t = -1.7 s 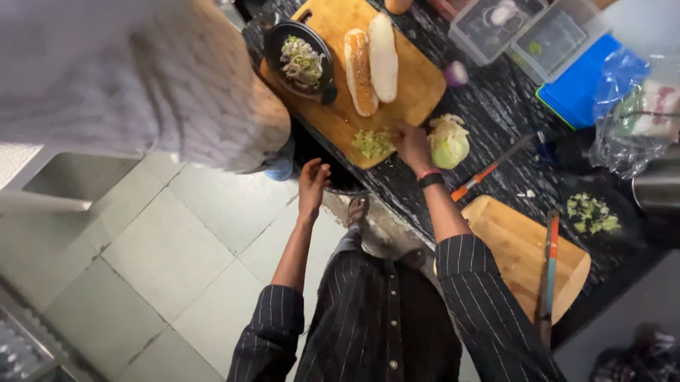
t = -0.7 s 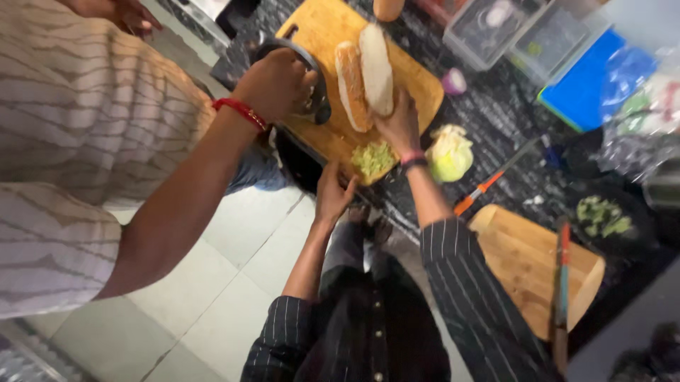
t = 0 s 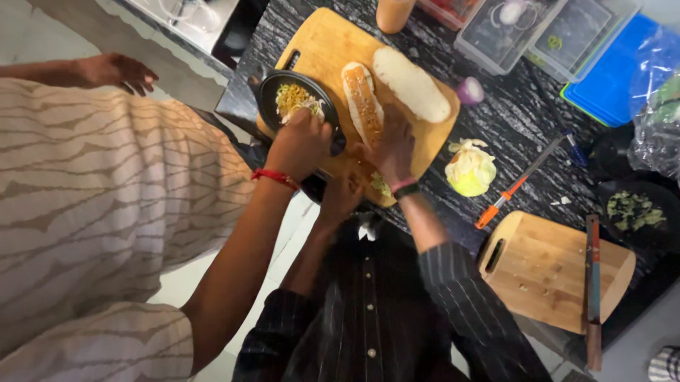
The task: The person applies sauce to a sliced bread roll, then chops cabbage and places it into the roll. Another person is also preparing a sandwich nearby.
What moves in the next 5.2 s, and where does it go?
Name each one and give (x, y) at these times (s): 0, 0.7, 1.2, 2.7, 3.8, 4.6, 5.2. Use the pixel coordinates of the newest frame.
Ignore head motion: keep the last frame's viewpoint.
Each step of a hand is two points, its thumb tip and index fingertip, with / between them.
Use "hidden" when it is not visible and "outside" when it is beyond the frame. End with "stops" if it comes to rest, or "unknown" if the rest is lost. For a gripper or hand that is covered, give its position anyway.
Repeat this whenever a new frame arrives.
bread roll half with orange sauce: (363, 104) (375, 110) (385, 115) stops
chopped cabbage: (379, 184) (385, 182) (388, 180) (406, 181) (394, 157) (398, 163) (394, 166)
left hand: (363, 184)/(355, 169) (376, 197)/(370, 171) (385, 192)/(376, 166) (399, 189)/(406, 179) (391, 126)/(392, 127) (386, 179)/(388, 156) (386, 168)/(386, 159)
right hand: (364, 141)/(392, 102) (404, 180)/(408, 151) (403, 188)/(396, 174) (417, 176)/(411, 171) (415, 132)/(412, 124) (413, 172)/(411, 160) (404, 174)/(399, 158)

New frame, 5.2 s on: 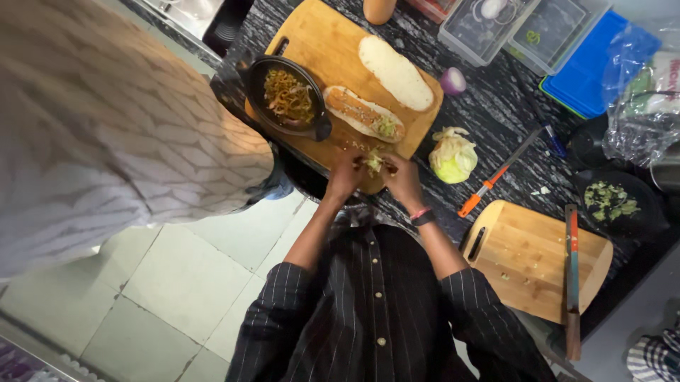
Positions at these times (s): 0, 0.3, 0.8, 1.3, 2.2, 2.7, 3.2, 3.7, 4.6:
chopped cabbage: (373, 161) (373, 153) (376, 129) (378, 122) (370, 142) (375, 115) (370, 109) (371, 109) (372, 120)
left hand: (365, 163)/(365, 155) (365, 142)/(366, 133) (361, 133)/(360, 114) (356, 133)/(360, 119) (353, 145)/(355, 133) (360, 105)/(353, 97) (350, 106)/(352, 88) (352, 105)/(352, 82) (361, 175)/(358, 154)
right hand: (382, 167)/(377, 152) (378, 142)/(376, 137) (383, 109)/(383, 104) (387, 102)/(388, 104) (383, 137)/(383, 128) (373, 93)/(369, 88) (377, 94)/(373, 95) (388, 104)/(386, 98) (391, 171)/(381, 156)

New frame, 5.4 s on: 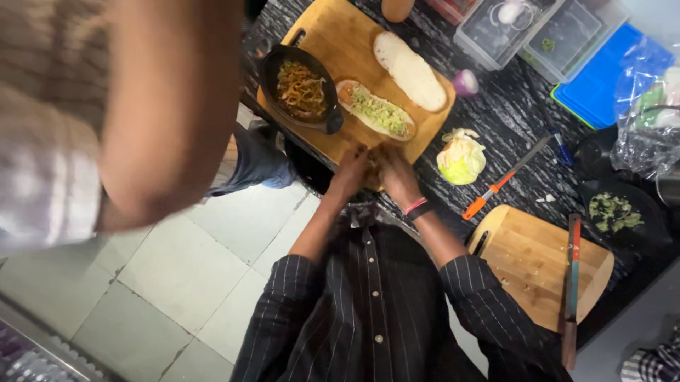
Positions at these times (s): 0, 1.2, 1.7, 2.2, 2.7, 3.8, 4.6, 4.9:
chopped cabbage: (378, 111) (368, 102) (384, 103) stops
left hand: (368, 159)/(368, 150) (358, 111)/(354, 94) (373, 141)/(366, 120) (374, 140)/(361, 115) (365, 143)/(362, 125) (366, 155)/(372, 144) (378, 155)/(380, 139) (371, 154)/(380, 139)
right hand: (383, 171)/(379, 153) (365, 81)/(363, 78) (392, 159)/(390, 153) (402, 170)/(402, 164) (381, 150)/(379, 132) (397, 157)/(396, 147) (424, 120)/(426, 119) (413, 154)/(410, 146)

